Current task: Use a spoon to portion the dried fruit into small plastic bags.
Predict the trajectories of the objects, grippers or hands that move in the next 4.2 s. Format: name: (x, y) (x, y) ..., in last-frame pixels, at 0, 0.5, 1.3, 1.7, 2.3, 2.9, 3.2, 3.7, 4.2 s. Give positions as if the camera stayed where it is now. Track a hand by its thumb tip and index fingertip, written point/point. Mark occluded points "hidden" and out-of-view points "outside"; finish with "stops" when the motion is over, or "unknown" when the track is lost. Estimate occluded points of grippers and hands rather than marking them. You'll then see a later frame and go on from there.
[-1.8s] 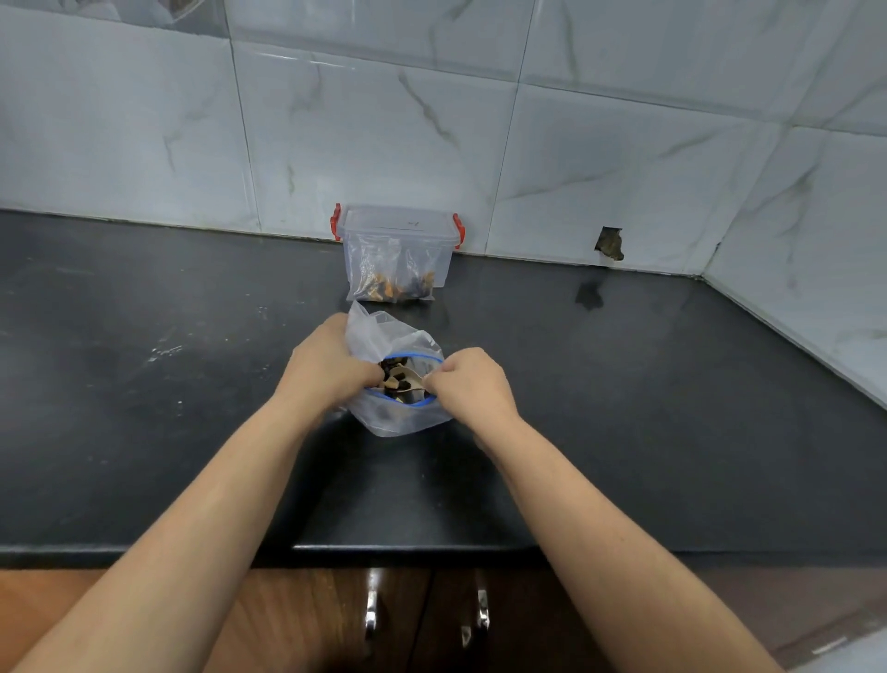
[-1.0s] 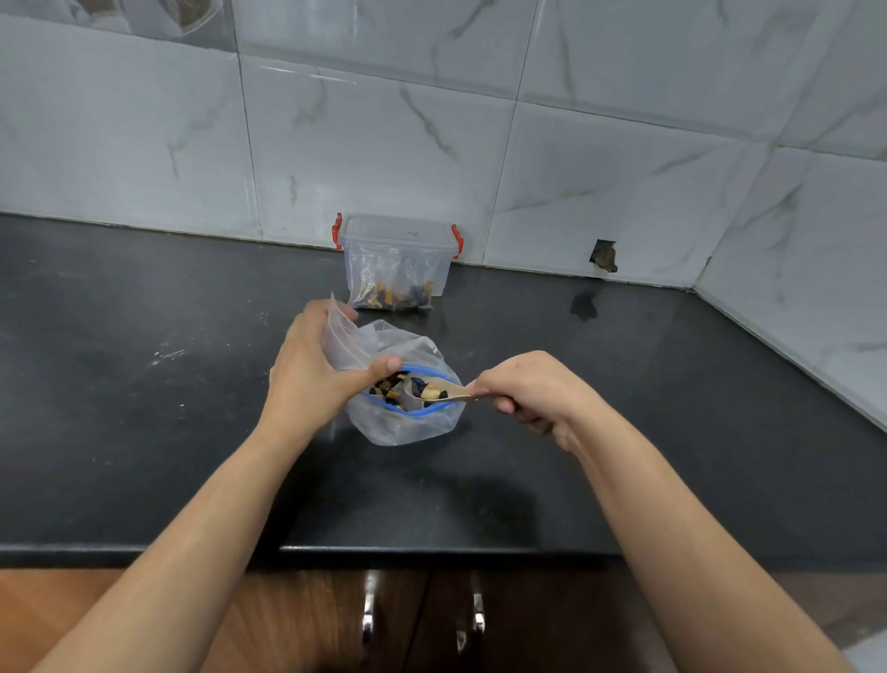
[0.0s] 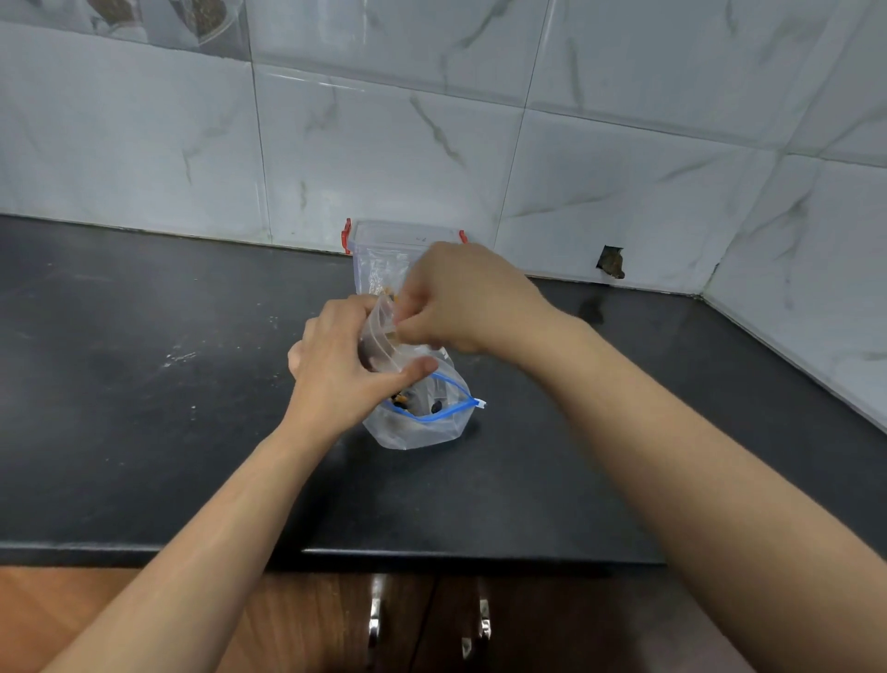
wooden spoon: (438, 343) (455, 362) (412, 389) (414, 407) (440, 400) (446, 347) (409, 339) (359, 341) (375, 339)
large clear bag with blue zipper: (420, 401) (415, 399) (404, 391) (406, 396) (415, 397) (422, 406) (421, 408) stops
small clear bag of dried fruit: (381, 341) (343, 344) (346, 385) (347, 381) (348, 381) (348, 363) (354, 360) stops
left hand: (434, 360)/(397, 317) (404, 360)/(343, 328) (380, 357)/(386, 371) (379, 352)/(393, 356) (388, 357)/(394, 359) (401, 360)/(370, 325) (416, 367)/(373, 318) (408, 371)/(370, 333) (410, 373)/(355, 315)
right hand: (407, 315)/(414, 321) (484, 347)/(493, 359) (436, 378)/(436, 384) (439, 407)/(438, 421) (466, 399)/(460, 406) (475, 341)/(470, 350) (435, 324)/(433, 337) (385, 298)/(387, 307) (405, 297)/(396, 292)

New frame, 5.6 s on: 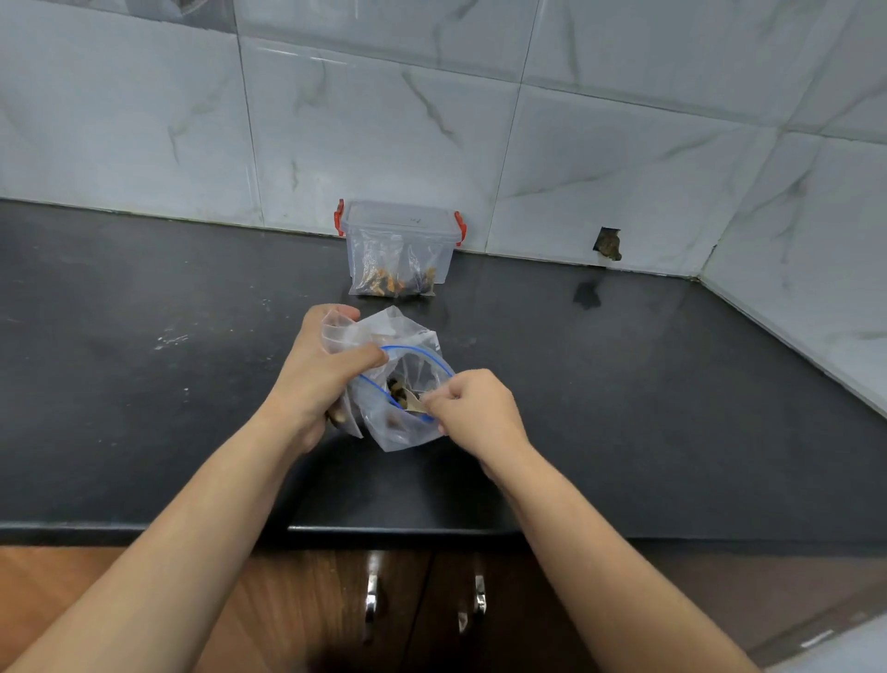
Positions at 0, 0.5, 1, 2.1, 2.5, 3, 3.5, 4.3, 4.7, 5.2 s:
wooden spoon: (414, 402) (446, 386) (406, 326) (413, 385) (486, 406) stops
large clear bag with blue zipper: (401, 384) (408, 378) (419, 386) (405, 408) stops
small clear bag of dried fruit: (341, 375) (338, 362) (350, 358) (342, 344) (428, 361) (444, 369) (443, 382) (446, 383) (439, 381) (424, 373)
left hand: (390, 356)/(362, 315) (381, 366)/(355, 328) (392, 374)/(356, 316) (329, 297)/(364, 300) (401, 312)/(398, 308) (415, 325)/(419, 326) (427, 338)/(426, 345) (426, 331)/(429, 337) (427, 332)/(423, 339) (416, 319)/(418, 328)
right hand: (440, 404)/(438, 425) (465, 381)/(473, 399) (430, 317)/(436, 334) (428, 387)/(433, 373) (465, 320)/(457, 316) (480, 324)/(476, 317) (456, 345)/(468, 347) (432, 330)/(436, 334) (429, 328)/(429, 329) (442, 331)/(447, 325)

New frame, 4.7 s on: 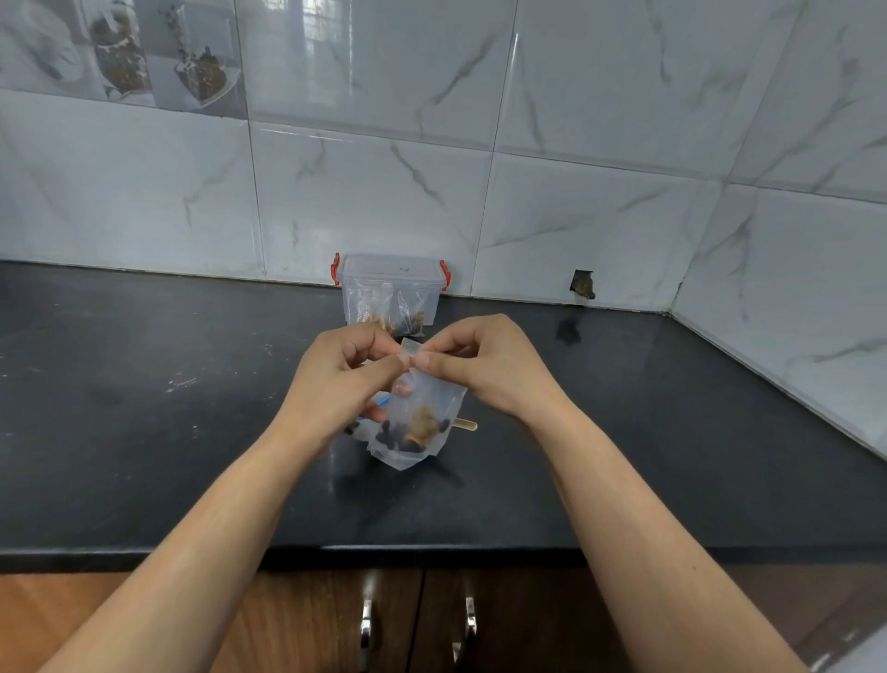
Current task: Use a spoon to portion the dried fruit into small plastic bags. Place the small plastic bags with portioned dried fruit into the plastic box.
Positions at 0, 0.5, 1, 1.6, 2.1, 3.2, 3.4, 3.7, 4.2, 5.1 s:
wooden spoon: (462, 423) (462, 423) (462, 423) (462, 423) (462, 423) (462, 423) (418, 417) (419, 403) (451, 372) (515, 268)
large clear bag with blue zipper: (398, 450) (398, 450) (398, 450) (398, 450) (398, 450) (398, 450) (393, 410) (395, 409) (389, 400) (411, 368)
small clear bag of dried fruit: (421, 404) (410, 399) (404, 392) (413, 295) (410, 317) stops
left hand: (410, 362)/(407, 369) (402, 352)/(403, 360) (408, 347)/(408, 354) (398, 269)/(393, 272) (385, 293)/(386, 293) (363, 362)/(363, 364) (396, 418)/(386, 375) (382, 427)/(371, 377) (348, 370)/(351, 371) (378, 438)/(377, 382)
right hand: (412, 359)/(413, 360) (424, 362)/(427, 357) (429, 352)/(428, 346) (441, 267)/(437, 266) (430, 296)/(428, 294) (444, 374)/(441, 376) (431, 420)/(436, 409) (450, 406)/(433, 389) (453, 398)/(451, 376) (496, 278)/(483, 276)

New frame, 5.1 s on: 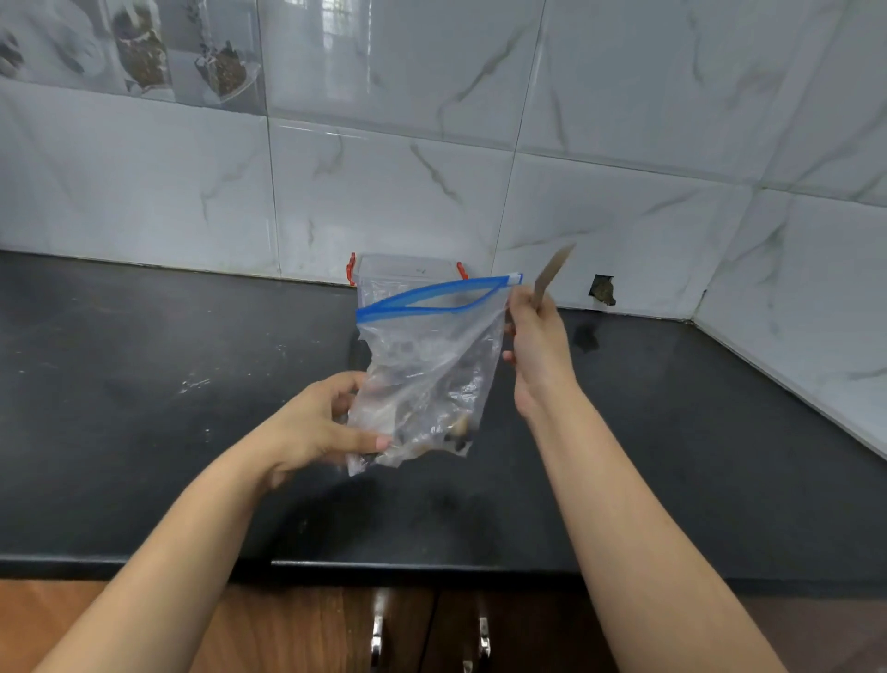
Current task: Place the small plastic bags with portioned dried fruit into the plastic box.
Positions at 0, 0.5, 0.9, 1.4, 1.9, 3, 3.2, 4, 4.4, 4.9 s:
wooden spoon: (546, 280) (496, 371) (464, 387) (443, 412) (459, 380) (487, 367) (492, 353) (503, 331) (531, 330) (511, 361)
large clear bag with blue zipper: (427, 375) (408, 389) (405, 418) (437, 433) (424, 449) (428, 469) (418, 483) (420, 468) (445, 448) (443, 435)
left hand: (393, 451)/(394, 392) (377, 334)/(384, 344) (365, 325)/(369, 363) (404, 443)/(388, 374) (352, 456)/(382, 428) (460, 380)/(470, 365) (470, 370)/(475, 368) (450, 360)/(446, 366) (390, 342)/(389, 347) (406, 366)/(407, 351)
right hand: (521, 287)/(507, 285) (440, 386)/(438, 384) (442, 425)/(449, 436) (469, 381)/(473, 347) (426, 399)/(415, 384) (480, 389)/(493, 400) (475, 388)/(476, 389) (490, 364)/(483, 366) (521, 355)/(512, 359) (481, 409)/(489, 399)

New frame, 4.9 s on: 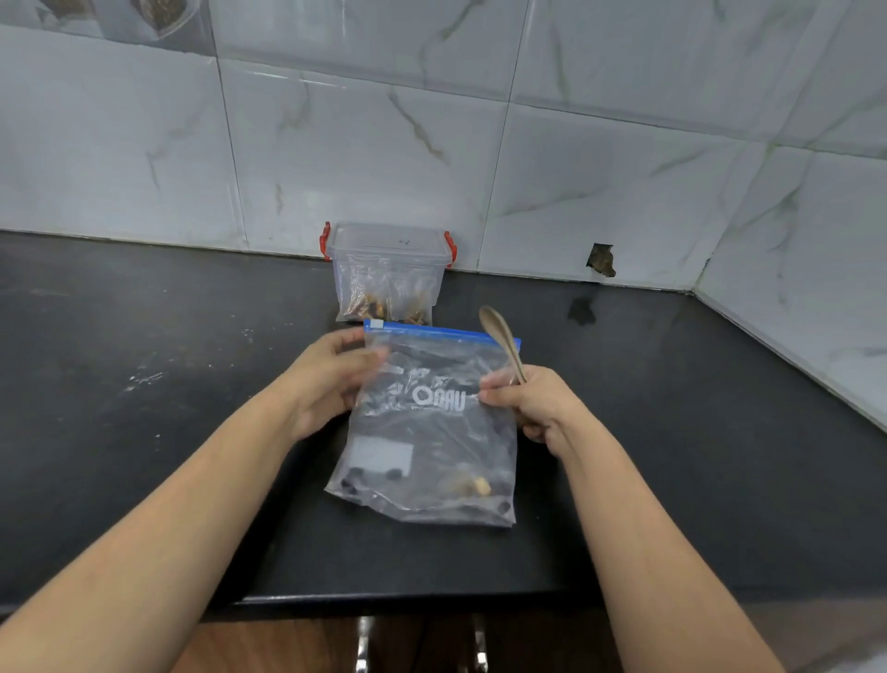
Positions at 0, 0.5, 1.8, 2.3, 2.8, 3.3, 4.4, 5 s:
wooden spoon: (507, 347) (507, 368) (476, 414) (527, 375) (491, 385) hidden (521, 464) (521, 464)
large clear bag with blue zipper: (432, 426) (413, 447) (466, 428) (532, 386) (561, 381) (564, 389) (589, 421) (589, 421)
small clear bag of dried fruit: (410, 300) (410, 300) (410, 300) (410, 300) (410, 300) (410, 300) (431, 318) (519, 419)
small clear bag of dried fruit: (363, 291) (363, 291) (363, 291) (363, 291) (363, 291) (363, 291) (377, 290) (497, 371)
left hand: (388, 355)/(389, 337) (335, 395)/(360, 400) (428, 411)/(436, 377) (504, 369)/(493, 373) (460, 371)/(479, 363) (391, 358)/(404, 339) (363, 278)/(371, 283) (489, 336)/(497, 341)
right hand: (474, 400)/(483, 390) (505, 436)/(481, 430) (483, 469)/(506, 488) (541, 389)/(549, 385) (516, 436)/(520, 423) (480, 388)/(505, 388) (439, 307)/(440, 312) (549, 405)/(563, 415)

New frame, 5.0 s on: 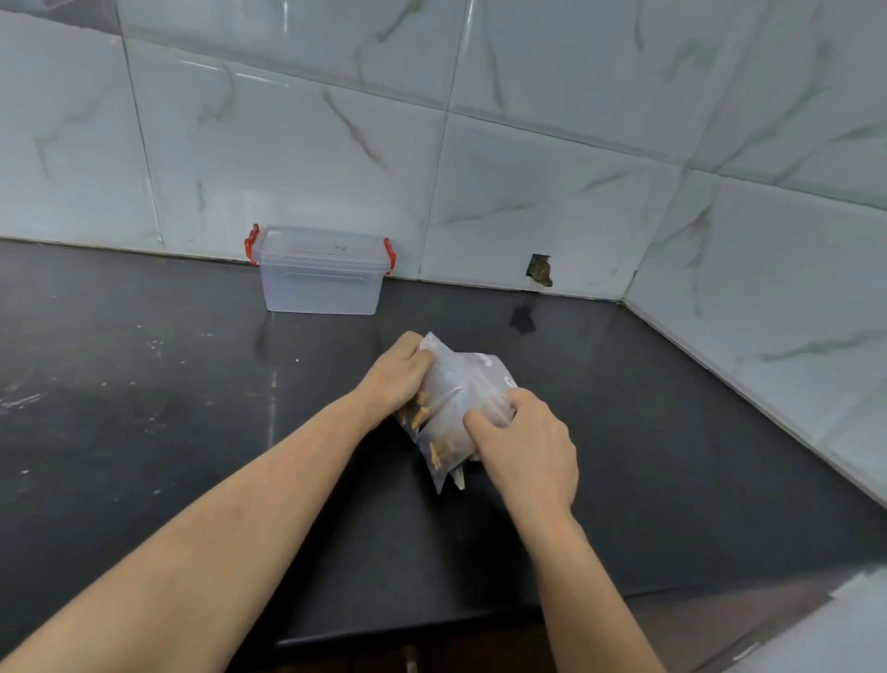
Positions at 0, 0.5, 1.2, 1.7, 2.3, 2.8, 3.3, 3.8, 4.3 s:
small clear bag of dried fruit: (455, 433) (447, 449) (447, 477) stops
small clear bag of dried fruit: (431, 384) (433, 389) (410, 374) stops
clear plastic box with red latches: (322, 271) (322, 271) (321, 266) (315, 281) (270, 410) (277, 430) (263, 431) (263, 436) (257, 445)
left hand: (425, 347)/(435, 352) (419, 341)/(430, 335) (247, 265)/(245, 254) (259, 248)/(252, 250) (106, 356)/(142, 400) (68, 437)/(115, 436) (380, 457)/(361, 428) (371, 454)/(340, 456) (430, 468)/(421, 405)
right hand: (483, 418)/(497, 428) (481, 406)/(523, 371) (363, 265)/(373, 268) (363, 251)/(371, 263) (383, 361)/(396, 412) (420, 403)/(406, 438) (409, 393)/(389, 447) (412, 389)/(408, 453) (414, 402)/(412, 458)

